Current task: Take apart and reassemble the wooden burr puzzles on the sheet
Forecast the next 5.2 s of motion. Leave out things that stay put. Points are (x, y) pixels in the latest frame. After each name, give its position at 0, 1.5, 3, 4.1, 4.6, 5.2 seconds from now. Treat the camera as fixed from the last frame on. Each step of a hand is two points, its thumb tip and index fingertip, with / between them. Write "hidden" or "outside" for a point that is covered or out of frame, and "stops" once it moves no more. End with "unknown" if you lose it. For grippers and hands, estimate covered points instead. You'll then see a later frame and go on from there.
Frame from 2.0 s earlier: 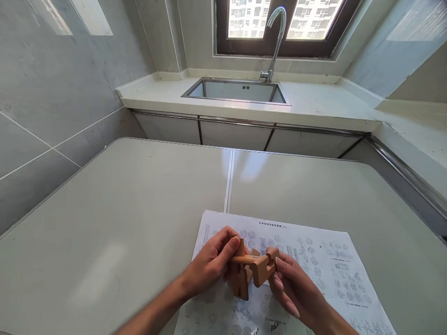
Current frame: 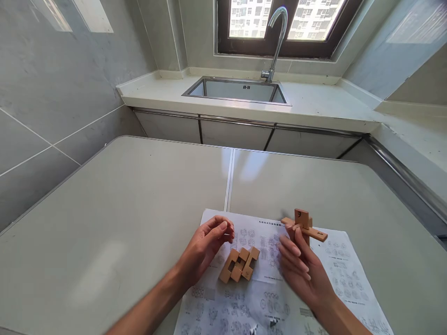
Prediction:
flat-slat wooden burr puzzle: (304, 227) (329, 227) stops
notched light wooden block: (228, 266) (231, 262) (242, 248) (247, 251) (247, 258) (250, 264)
notched light wooden block: (250, 263) (250, 263) (283, 248) (258, 263) (252, 256) (253, 254)
left hand: (229, 223)/(230, 234) (249, 284)/(247, 249) (254, 272)/(246, 234) (261, 284)/(252, 242) (262, 289)/(253, 245) (264, 302)/(258, 249)
right hand: (294, 230)/(291, 232) (262, 257)/(259, 261) (289, 236)/(271, 251) (261, 269)/(261, 262) (264, 264)/(260, 256) (264, 262)/(263, 259)

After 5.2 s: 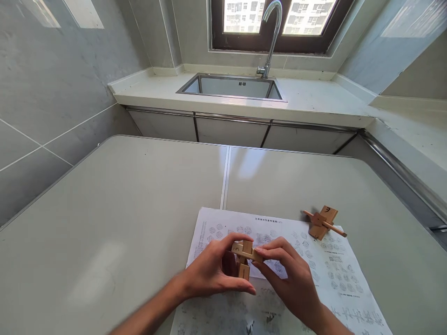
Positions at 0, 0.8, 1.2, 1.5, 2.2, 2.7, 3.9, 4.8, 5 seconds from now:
notched light wooden block: (245, 262) (246, 259) (234, 234) (238, 241) (247, 269) (249, 272) (293, 218) (300, 220) (300, 220)
notched light wooden block: (247, 252) (247, 248) (232, 226) (237, 231) (249, 256) (254, 265) (295, 217) (301, 221) (301, 221)
notched light wooden block: (236, 259) (236, 259) (236, 259) (252, 254) (260, 265) (256, 275) (293, 222) (303, 224) (303, 224)
left hand: (260, 299)/(254, 247) (258, 292)/(254, 239) (248, 250)/(235, 217) (251, 262)/(242, 223) (251, 291)/(259, 249) (255, 300)/(263, 257) (252, 267)/(249, 231) (248, 262)/(250, 249) (248, 264)/(250, 257)
right hand: (259, 259)/(259, 256) (259, 255)/(260, 241) (247, 279)/(243, 241) (251, 272)/(249, 240) (264, 273)/(242, 253) (261, 288)/(241, 262) (296, 225)/(288, 233) (264, 248)/(266, 262) (255, 257)/(258, 268)

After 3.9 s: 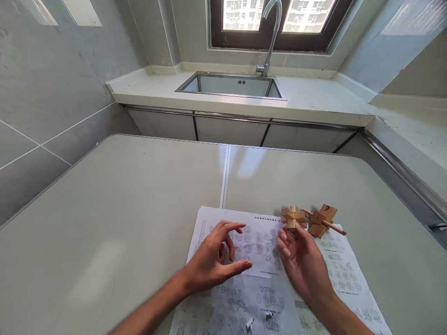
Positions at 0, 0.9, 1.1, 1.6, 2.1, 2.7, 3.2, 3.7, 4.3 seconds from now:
notched light wooden block: (292, 221) (303, 220) stops
left hand: (251, 265)/(248, 230) (247, 260)/(249, 247) (247, 263)/(249, 255) (234, 279)/(238, 266) (244, 264)/(244, 260) (246, 275)/(243, 269) (242, 281)/(242, 274) (246, 278)/(249, 272) (248, 277)/(250, 277)
right hand: (295, 224)/(287, 231) (263, 246)/(265, 261) (255, 255)/(257, 266) (251, 260)/(254, 271) (249, 262)/(253, 268) (249, 263)/(254, 267) (246, 274)/(251, 274) (249, 270)/(257, 271) (253, 271)/(261, 271)

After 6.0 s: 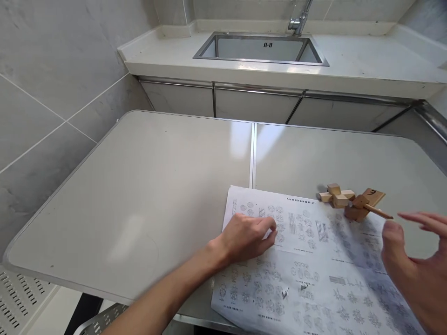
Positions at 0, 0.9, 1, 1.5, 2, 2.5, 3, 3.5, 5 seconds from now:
flat-slat wooden burr puzzle: (365, 205) (375, 205) (385, 203) (299, 205) (275, 222) (273, 222) (274, 221) (276, 227) (276, 226)
left hand: (272, 231)/(269, 234) (262, 214)/(260, 216) (262, 214)/(260, 217) (264, 214)/(260, 198) (281, 255)/(281, 203) (284, 252)/(282, 203) (278, 231)/(286, 201) (291, 254)/(292, 207) (292, 261)/(284, 207)
right hand: (383, 220)/(389, 213) (390, 211)/(394, 209) (394, 211)/(403, 207) (314, 212)/(312, 207) (290, 224)/(287, 223) (289, 224)/(285, 227) (299, 225)/(291, 222) (294, 225)/(289, 235) (295, 223)/(288, 232)

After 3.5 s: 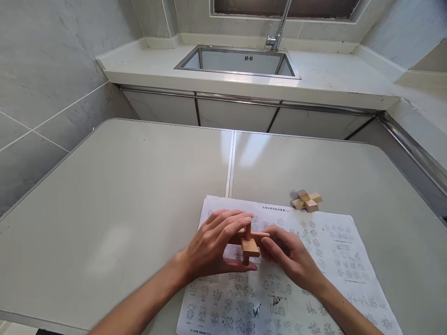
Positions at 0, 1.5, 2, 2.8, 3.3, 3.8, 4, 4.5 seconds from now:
flat-slat wooden burr puzzle: (249, 242) (248, 241) (252, 247) (254, 251) (253, 251) (248, 241) (248, 239) (244, 236)
left hand: (258, 273)/(254, 223) (260, 280)/(252, 222) (263, 285)/(255, 231) (264, 290)/(256, 233) (264, 285)/(256, 232) (257, 276)/(251, 220) (257, 277)/(250, 218) (253, 268)/(245, 212)
right hand: (263, 240)/(260, 250) (264, 238)/(260, 247) (263, 240)/(260, 247) (265, 242)/(262, 246) (265, 241)/(262, 247) (263, 238)/(257, 244) (263, 240)/(255, 244) (259, 247)/(256, 239)

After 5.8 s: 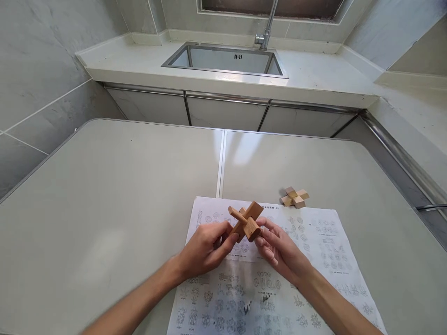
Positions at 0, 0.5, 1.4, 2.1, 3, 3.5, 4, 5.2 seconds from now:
flat-slat wooden burr puzzle: (246, 222) (243, 224) (247, 220) (246, 228) (247, 232) (253, 237) (257, 243) (255, 246)
left hand: (235, 234)/(226, 249) (237, 232)/(225, 251) (237, 235)/(226, 246) (246, 258)/(236, 249) (245, 249)/(233, 257) (246, 255)/(238, 260) (251, 262)/(244, 263) (240, 248)/(241, 252)
right hand: (261, 227)/(254, 226) (255, 238)/(255, 240) (260, 230)/(266, 241) (261, 233)/(266, 244) (264, 259)/(254, 217) (261, 263)/(251, 218) (253, 261)/(249, 223) (249, 257)/(257, 228)

